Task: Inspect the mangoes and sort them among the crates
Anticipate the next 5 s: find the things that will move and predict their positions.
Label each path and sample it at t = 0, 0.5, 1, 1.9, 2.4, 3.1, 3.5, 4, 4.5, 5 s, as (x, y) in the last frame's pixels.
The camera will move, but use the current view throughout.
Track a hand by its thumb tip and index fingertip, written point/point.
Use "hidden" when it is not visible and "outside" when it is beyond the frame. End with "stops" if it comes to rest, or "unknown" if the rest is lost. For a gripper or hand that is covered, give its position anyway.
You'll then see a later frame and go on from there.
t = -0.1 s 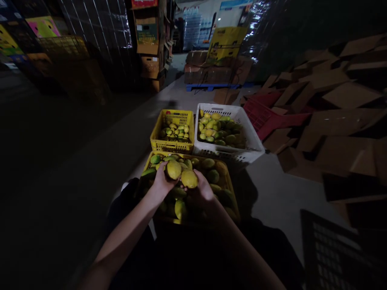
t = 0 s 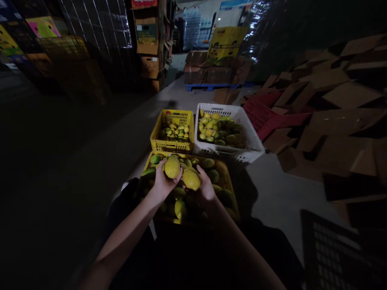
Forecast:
yellow oval mango: (172, 167) (171, 162) (171, 165) (176, 159) (176, 161) (176, 163) (180, 166) (183, 168) (182, 168) (180, 170)
yellow oval mango: (191, 179) (203, 174) (202, 172) (200, 167) (202, 163) (194, 173) (198, 172) (200, 173) (200, 172) (196, 177)
left hand: (168, 159)/(173, 159) (172, 158)/(175, 152) (172, 161)/(175, 155) (179, 159)/(169, 151) unknown
right hand: (194, 166)/(189, 168) (204, 162)/(197, 166) unknown

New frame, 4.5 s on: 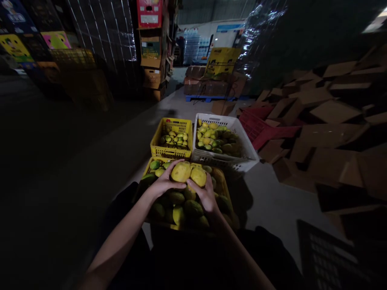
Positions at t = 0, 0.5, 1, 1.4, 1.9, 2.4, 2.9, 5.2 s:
yellow oval mango: (181, 172) (179, 175) (180, 171) (179, 169) (173, 173) (170, 169) (158, 166) hidden
yellow oval mango: (198, 176) (194, 181) (198, 173) (197, 173) (203, 179) (198, 181) (178, 163) hidden
left hand: (188, 186)/(185, 162) (177, 164)/(182, 172) (187, 182)/(180, 163) (188, 180)/(179, 160) (169, 162)/(179, 161) (165, 160)/(171, 154) (153, 160)/(159, 156) (156, 173)/(154, 176)
right hand: (188, 178)/(197, 173) (200, 168)/(192, 177) (190, 177)/(200, 167) (189, 177)/(200, 168) (207, 168)/(198, 165) (200, 171)/(193, 169) (177, 155)/(177, 161) (179, 190)/(183, 186)

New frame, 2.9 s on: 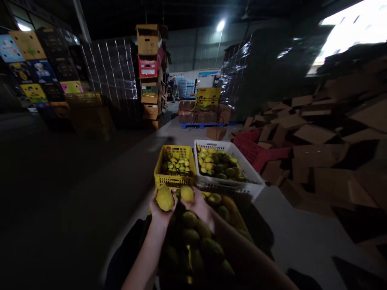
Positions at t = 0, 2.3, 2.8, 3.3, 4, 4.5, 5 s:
large yellow mango: hidden (187, 218) (184, 217) (220, 196) (247, 212) (220, 214) (214, 208)
small yellow mango: hidden hidden hidden hidden hidden (178, 203) (193, 202)
left hand: (159, 192)/(165, 186) (163, 207)/(162, 210) unknown
right hand: (184, 184)/(186, 191) (190, 227)/(192, 221) (180, 220)/(189, 214) (232, 182)/(212, 187) (252, 195)/(240, 200) (219, 205)/(214, 205) (201, 213)/(208, 199)

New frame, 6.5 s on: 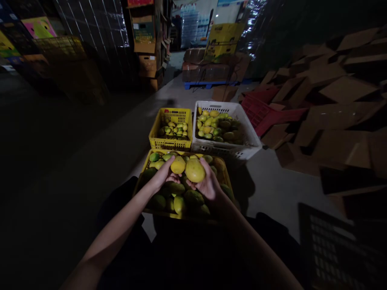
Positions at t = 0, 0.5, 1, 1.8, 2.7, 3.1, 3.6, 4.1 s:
large yellow mango: (195, 170) (194, 169) (197, 160) (197, 158) (190, 167) (187, 164) (191, 167) (190, 166)
left hand: (172, 155)/(184, 166) (173, 155)/(183, 171) (185, 167)/(175, 154) (179, 162)/(174, 151) (178, 155)/(179, 156) (171, 149)/(176, 154) (175, 154)/(183, 167) unknown
right hand: (200, 154)/(189, 166) (196, 156)/(191, 166) (187, 165)/(203, 156) (192, 165)/(199, 155) (186, 170)/(188, 164) (192, 160)/(191, 161) (191, 160)/(189, 163) (186, 161)/(188, 160)

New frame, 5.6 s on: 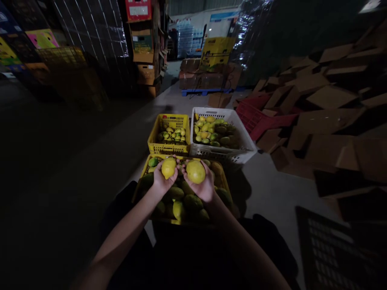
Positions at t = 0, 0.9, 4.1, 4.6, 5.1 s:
left hand: (167, 161)/(173, 154) (171, 157)/(177, 154) (152, 162)/(154, 162) (147, 165)/(148, 167) (163, 190)/(165, 185)
right hand: (198, 160)/(191, 160) (199, 160)/(194, 159) (190, 178)/(188, 172) unknown

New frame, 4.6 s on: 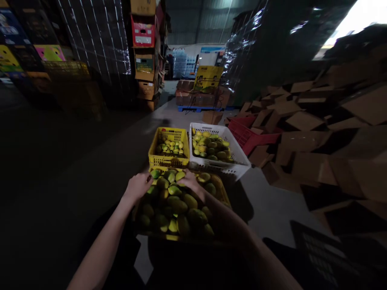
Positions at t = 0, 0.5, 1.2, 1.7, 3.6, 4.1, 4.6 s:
large green-yellow mango: hidden (228, 189) (214, 180) (204, 174) (187, 192) (200, 189) (217, 173)
greenish mango: hidden hidden (168, 177) (171, 169) hidden hidden hidden
left hand: (152, 177)/(152, 179) (165, 204)/(166, 199) (176, 198)/(173, 185) (177, 168)/(174, 172) (194, 193)/(190, 186) unknown

